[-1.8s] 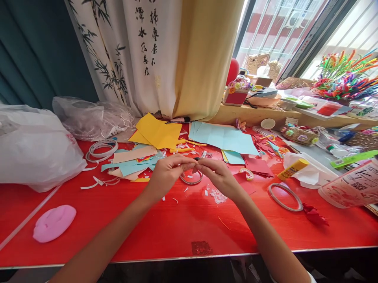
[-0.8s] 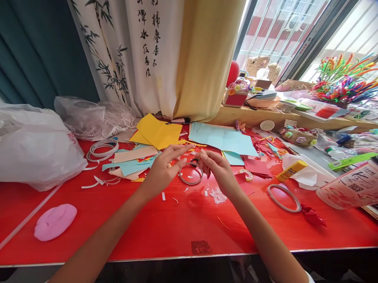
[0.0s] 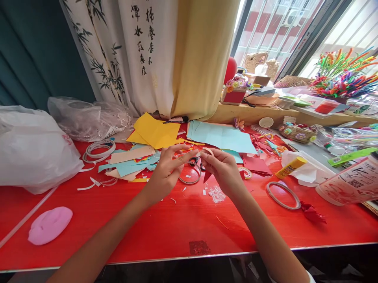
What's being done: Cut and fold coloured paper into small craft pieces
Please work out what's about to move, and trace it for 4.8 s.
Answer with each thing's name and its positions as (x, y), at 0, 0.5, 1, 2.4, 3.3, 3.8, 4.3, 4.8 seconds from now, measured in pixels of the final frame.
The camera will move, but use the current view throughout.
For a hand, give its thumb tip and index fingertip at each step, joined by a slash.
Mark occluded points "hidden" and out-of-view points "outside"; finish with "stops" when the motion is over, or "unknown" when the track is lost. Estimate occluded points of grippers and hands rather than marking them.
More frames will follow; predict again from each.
small folded red paper piece: (207, 175) (209, 174) (209, 176) (205, 172) (209, 171) (202, 176) (205, 169) (202, 167)
left hand: (182, 164)/(200, 152) (186, 168)/(197, 152) (186, 168)/(199, 150) (185, 165)/(195, 153) (185, 158)/(191, 156) (192, 165)/(191, 165) (171, 150)/(170, 164) (175, 154)/(172, 158)
right hand: (204, 152)/(202, 160) (205, 151)/(203, 163) (205, 152)/(201, 164) (199, 158)/(204, 167) (204, 152)/(202, 160) (191, 166)/(195, 176) (200, 155)/(197, 165) (200, 156)/(197, 166)

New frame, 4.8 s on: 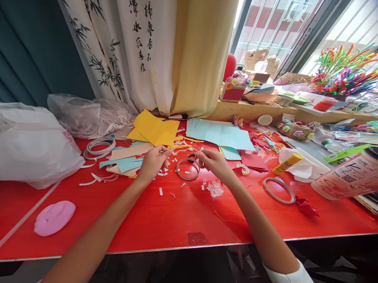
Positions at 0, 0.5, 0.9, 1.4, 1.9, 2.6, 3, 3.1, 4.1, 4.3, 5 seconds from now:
thin roll of double-sided tape: (188, 169) (188, 169) (188, 169) (188, 169) (188, 169) (188, 169) (188, 169) (188, 169) (188, 169) (186, 163) (190, 148)
left hand: (174, 151)/(171, 154) (178, 158)/(176, 159) (169, 152)/(166, 159) (156, 172)/(160, 175) (143, 184)/(160, 179) (143, 184)/(156, 182) (147, 180)/(158, 175) (148, 181)/(158, 177) (183, 160)/(179, 160) (181, 154)/(180, 154) (194, 148)/(193, 152)
right hand: (198, 152)/(196, 162) (197, 154)/(195, 161) (198, 154)/(196, 163) (199, 155)/(197, 163) (200, 154)/(198, 163) (200, 155)/(199, 164) (200, 156)/(202, 166) (200, 156)/(202, 166) (199, 151)/(199, 160) (196, 154)/(191, 152) (192, 163)/(197, 135)

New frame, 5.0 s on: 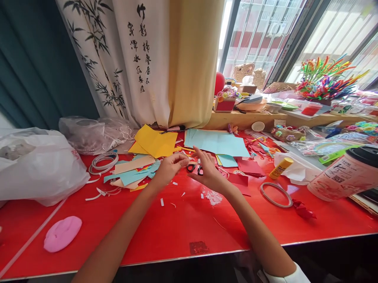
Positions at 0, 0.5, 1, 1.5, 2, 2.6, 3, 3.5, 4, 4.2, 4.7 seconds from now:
thin roll of double-sided tape: (187, 160) (179, 161) (182, 159) (188, 153) (198, 158) (198, 161) (194, 159) (191, 159) (190, 161) stops
small folded red paper piece: hidden (201, 180) (208, 178) (209, 177) (204, 183) (202, 182) (204, 183) stops
left hand: (190, 160)/(189, 164) (176, 151)/(182, 151) (177, 161)/(180, 161) (180, 153)/(180, 154) (194, 168)/(196, 155) (201, 177)/(206, 172) (197, 170)/(201, 170) (188, 164)/(191, 158) (185, 164)/(189, 160) (186, 165)/(190, 160) (183, 161)/(182, 144)
right hand: (190, 173)/(192, 147) (201, 158)/(199, 166) (202, 156)/(200, 156) (205, 152)/(198, 151) (207, 152)/(204, 157) (202, 155)/(199, 158) (195, 163)/(189, 161) (193, 164)/(190, 167) (191, 168)/(188, 169) stops

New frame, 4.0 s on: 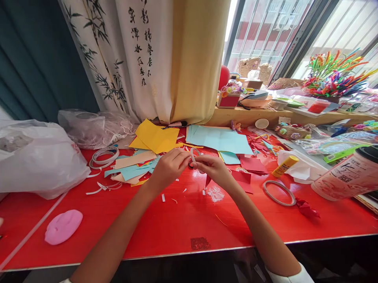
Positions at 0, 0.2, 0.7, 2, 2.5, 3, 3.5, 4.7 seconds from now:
thin roll of double-sided tape: (193, 156) (193, 156) (193, 159) (198, 161) hidden hidden hidden (203, 173)
left hand: (188, 159)/(192, 156) (189, 161)/(193, 155) (186, 156)/(185, 139) (188, 157)/(191, 152) (190, 162)/(193, 160) (188, 156)/(192, 150) (191, 165)/(192, 163) (194, 170)/(193, 169)
right hand: (194, 164)/(191, 165) (195, 164)/(190, 163) (196, 164)/(192, 165) (198, 161)/(191, 156) (196, 163)/(190, 159) (198, 161)/(192, 160) (197, 163)/(193, 166) (200, 165)/(192, 168)

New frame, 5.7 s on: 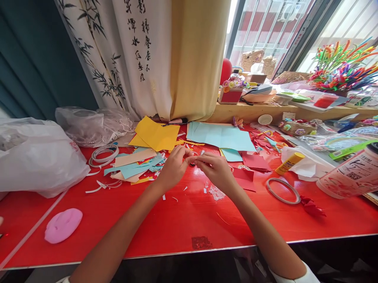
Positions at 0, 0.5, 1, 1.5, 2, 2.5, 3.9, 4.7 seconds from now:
thin roll of double-sided tape: (202, 171) (200, 171) (197, 166) (188, 186) (188, 174) stops
left hand: (193, 155)/(192, 159) (185, 164)/(192, 168) (190, 147)/(193, 151) (193, 152)/(193, 153) (183, 143)/(182, 154) (190, 148)/(186, 160) (188, 151)/(204, 170) (188, 153)/(204, 175)
right hand: (197, 160)/(189, 161) (194, 165)/(188, 168) (191, 170)/(185, 165) (186, 195)/(178, 190) (185, 178)/(180, 186) (194, 161)/(189, 158) (199, 159)/(194, 160) (198, 164)/(190, 162)

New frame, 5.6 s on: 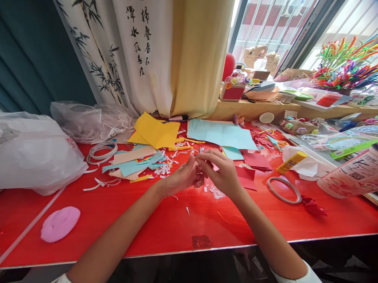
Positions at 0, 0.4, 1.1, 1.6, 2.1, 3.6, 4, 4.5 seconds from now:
left hand: (192, 152)/(206, 175) (192, 153)/(205, 175) (132, 127)/(143, 144) (133, 128)/(145, 142) (168, 154)/(170, 157) (178, 151)/(182, 151) (182, 152)/(186, 153) (181, 154)/(184, 145)
right hand: (201, 161)/(195, 162) (205, 154)/(201, 154) (172, 171)/(172, 173) (170, 169)/(168, 167) (176, 158)/(174, 158) (186, 154)/(179, 154) (185, 153)/(182, 151) (188, 151)/(186, 151)

